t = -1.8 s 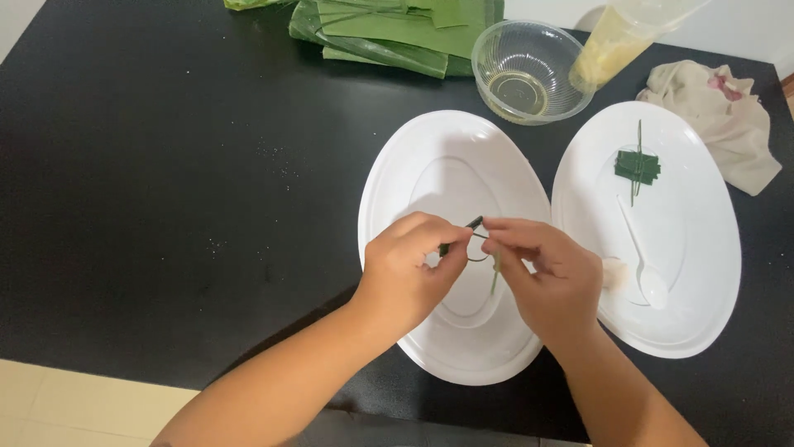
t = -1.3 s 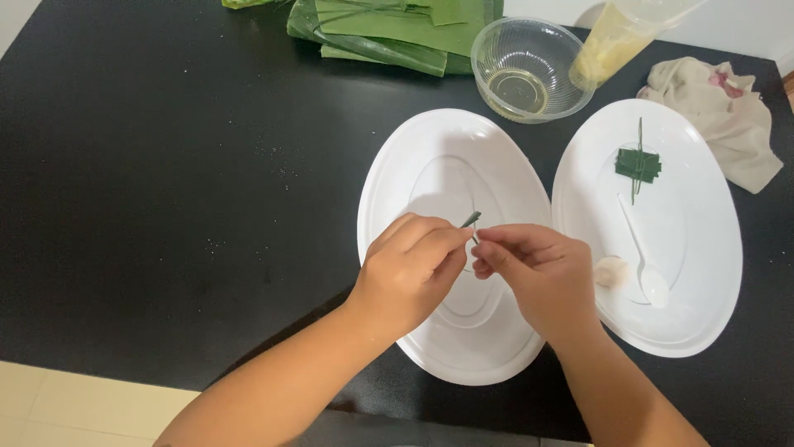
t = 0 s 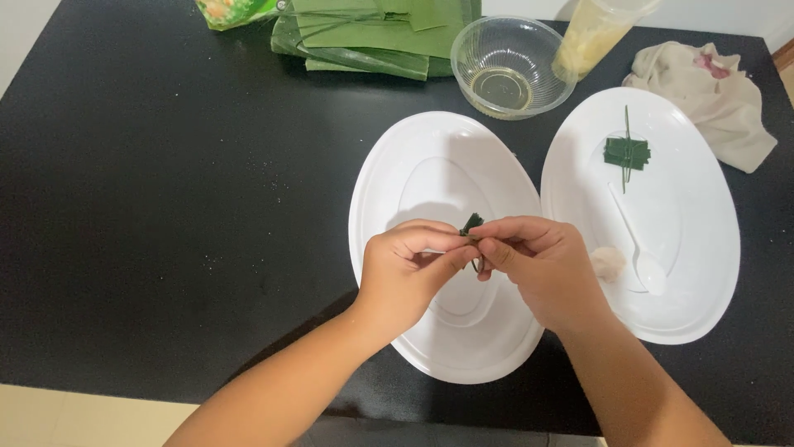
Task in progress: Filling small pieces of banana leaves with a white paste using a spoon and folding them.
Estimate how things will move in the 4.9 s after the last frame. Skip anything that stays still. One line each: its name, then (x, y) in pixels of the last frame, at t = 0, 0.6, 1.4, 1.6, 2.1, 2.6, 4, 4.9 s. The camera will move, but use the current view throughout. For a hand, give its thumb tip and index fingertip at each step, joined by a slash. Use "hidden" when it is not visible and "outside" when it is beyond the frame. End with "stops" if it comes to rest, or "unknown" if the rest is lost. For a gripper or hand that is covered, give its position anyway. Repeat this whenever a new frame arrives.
thin banana leaf tying strip: (475, 251) (466, 229) (457, 238) (461, 237) (458, 238) (429, 237) (424, 242) (474, 240)
left hand: (482, 253)/(481, 238) (427, 219)/(434, 230) (457, 239)/(406, 251) (454, 237)/(401, 248) (457, 235)/(398, 249) (463, 237)/(431, 239) (460, 241)/(463, 246) (467, 247)/(470, 254)
right hand: (481, 242)/(476, 235) (484, 239)/(479, 229) (493, 246)/(491, 229) (503, 248)/(505, 225) (500, 238)/(503, 218) (473, 241)/(473, 238) (471, 238)/(471, 239) (497, 218)/(491, 227)

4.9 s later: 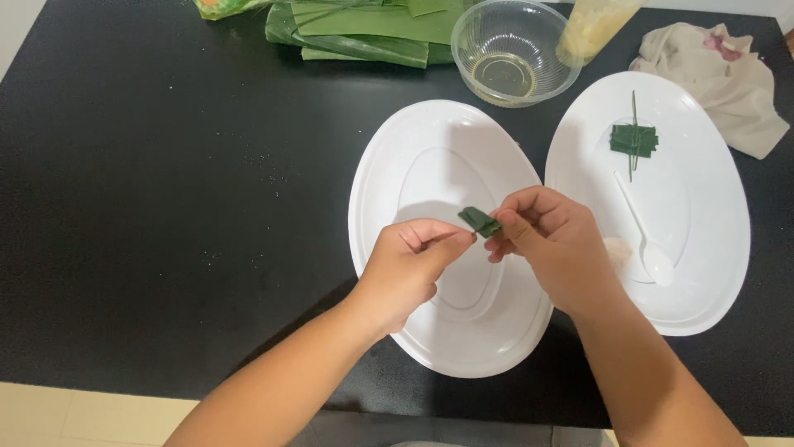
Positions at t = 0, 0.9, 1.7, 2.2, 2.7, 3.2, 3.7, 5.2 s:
folded banana leaf packet: (480, 222) (469, 231) (478, 246) (476, 246) (457, 232) (468, 269) (466, 259) (495, 272)
thin banana leaf tying strip: (475, 232) (460, 252) (474, 259) (474, 256) (472, 244) (478, 283) (476, 271) (486, 251)
left hand: (468, 240)/(472, 247) (429, 199)/(483, 231) (488, 272)/(486, 238) (487, 271)/(482, 231) (477, 253)/(467, 224) (474, 251)/(474, 246) (464, 240)/(469, 241) (481, 271)/(484, 238)
right hand: (499, 210)/(493, 218) (487, 231)/(485, 233) (494, 227)/(489, 232) (499, 214)/(497, 214) (480, 235)/(481, 233) (474, 265)/(475, 258) (476, 261)/(487, 226) (496, 235)/(493, 228)

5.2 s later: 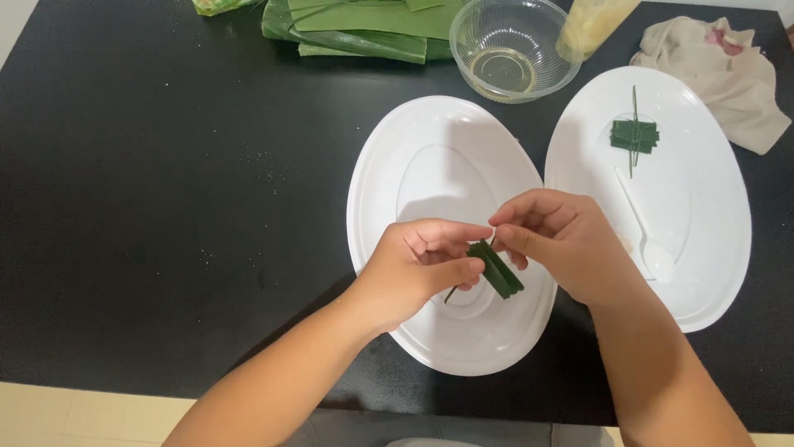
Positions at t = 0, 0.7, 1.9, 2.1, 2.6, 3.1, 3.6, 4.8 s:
folded banana leaf packet: (495, 269) (459, 207) (491, 246) (491, 246) (498, 255) (492, 263) (509, 274) (476, 229)
thin banana leaf tying strip: (486, 248) (456, 233) (490, 225) (491, 224) (495, 238) (489, 258) (503, 256) (451, 266)
left hand: (481, 269)/(484, 236) (447, 221)/(437, 207) (482, 256)/(472, 234) (481, 257)/(472, 233) (481, 265)/(476, 239) (482, 275)/(476, 250) (490, 287)/(487, 259) (467, 240)/(455, 222)
right hand: (496, 232)/(493, 226) (463, 258)/(458, 253) (518, 226)/(490, 213) (522, 222)/(490, 211) (493, 234)/(497, 221) (510, 241)/(525, 260) (506, 217)/(510, 236) (479, 235)/(470, 234)

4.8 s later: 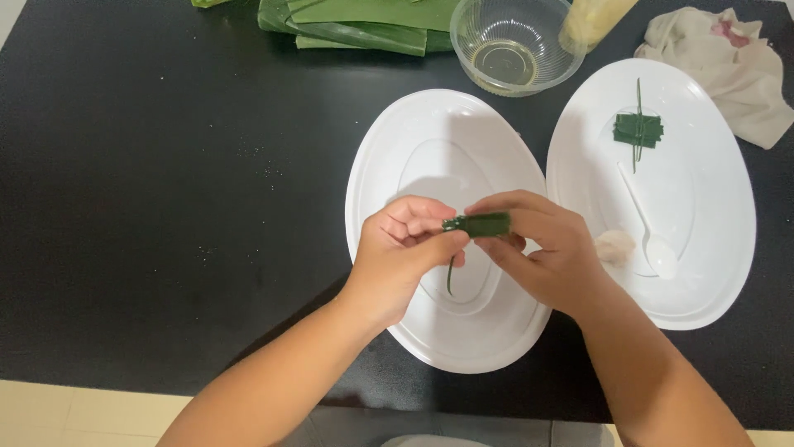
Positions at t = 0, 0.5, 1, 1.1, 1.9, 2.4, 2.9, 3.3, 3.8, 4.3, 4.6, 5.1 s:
folded banana leaf packet: (476, 225) (459, 209) (466, 223) (468, 224) (479, 246) (488, 250) (481, 239) (487, 246) (469, 226) (496, 241) (494, 250) (475, 242)
thin banana leaf tying strip: (452, 263) (458, 225) (457, 258) (461, 262) (474, 265) (485, 244) (479, 238) (470, 249) (452, 217) (472, 231) (485, 240) (476, 237)
left hand: (468, 237)/(455, 217) (450, 225)/(440, 206) (469, 236)/(456, 202) (476, 240)/(461, 205) (474, 248)/(471, 242) (481, 253)/(478, 247) (480, 241)/(479, 236) (478, 246)/(476, 251) (455, 223)/(457, 228) (475, 242)/(479, 241) (481, 258)/(475, 246) (474, 246)/(473, 233)
right hand: (479, 232)/(470, 230) (471, 234)/(474, 239) (484, 231)/(481, 238) (483, 228)/(478, 235) (490, 229)/(487, 239) (520, 220)/(488, 217) (489, 252)/(478, 218) (472, 263)/(467, 226) (465, 255)/(478, 253) (489, 239)/(491, 231) (506, 230)/(503, 225) (479, 247)/(500, 182)

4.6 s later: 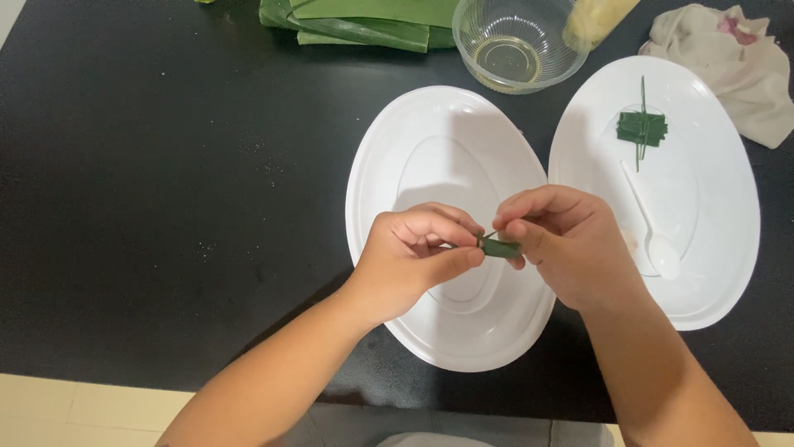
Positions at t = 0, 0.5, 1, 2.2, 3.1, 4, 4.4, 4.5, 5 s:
folded banana leaf packet: (495, 247) (476, 239) (473, 228) (474, 242) (466, 251) (465, 245) stops
thin banana leaf tying strip: (486, 237) (477, 234) (479, 214) (478, 224) (469, 231) stops
left hand: (482, 255)/(476, 244) (475, 244)/(474, 230) (462, 226)/(466, 222) (462, 231)/(469, 235) (468, 238)/(471, 239) (469, 221)/(473, 242) (472, 226)/(475, 244) (471, 227)/(474, 245) (469, 228)/(472, 237)
right hand: (508, 228)/(504, 222) (480, 244)/(501, 179) (498, 227)/(521, 159) (494, 222)/(483, 222) (475, 238)/(477, 225) (475, 245)/(472, 238) (476, 245)/(475, 233) (476, 249)/(478, 228) (477, 236)/(477, 227)

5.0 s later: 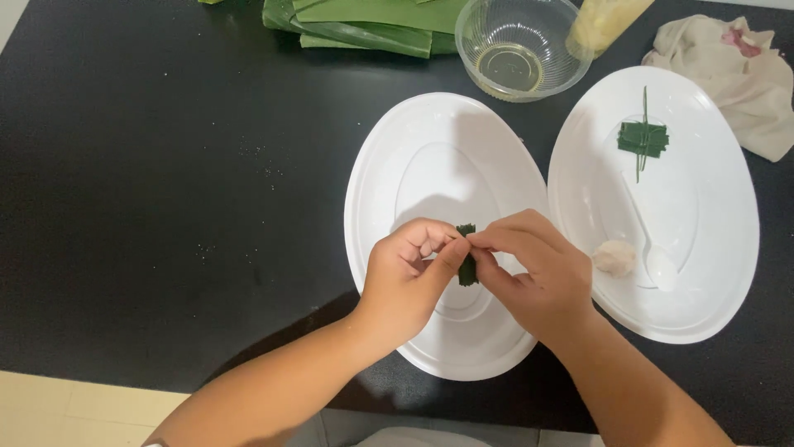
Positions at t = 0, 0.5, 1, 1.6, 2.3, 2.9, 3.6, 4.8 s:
folded banana leaf packet: (466, 256) (473, 258) (474, 260) (481, 258) (486, 249) (485, 243) (485, 241) (479, 244)
thin banana leaf tying strip: (466, 238) (471, 243) (474, 247) (484, 248) (488, 245) (485, 242) (483, 243) (478, 244)
left hand: (467, 241)/(470, 250) (473, 250)/(473, 248) (474, 252)/(471, 251) (480, 253)/(479, 245) (481, 260)/(481, 250) (471, 251)/(472, 247) (477, 261)/(470, 243) (472, 259)/(476, 240)
right hand: (474, 248)/(474, 240) (484, 242)/(474, 246) (481, 252)/(483, 240) (494, 229)/(503, 210) (504, 215)/(510, 194) (512, 214)/(517, 196) (491, 227)/(485, 230) (487, 222)/(487, 232)

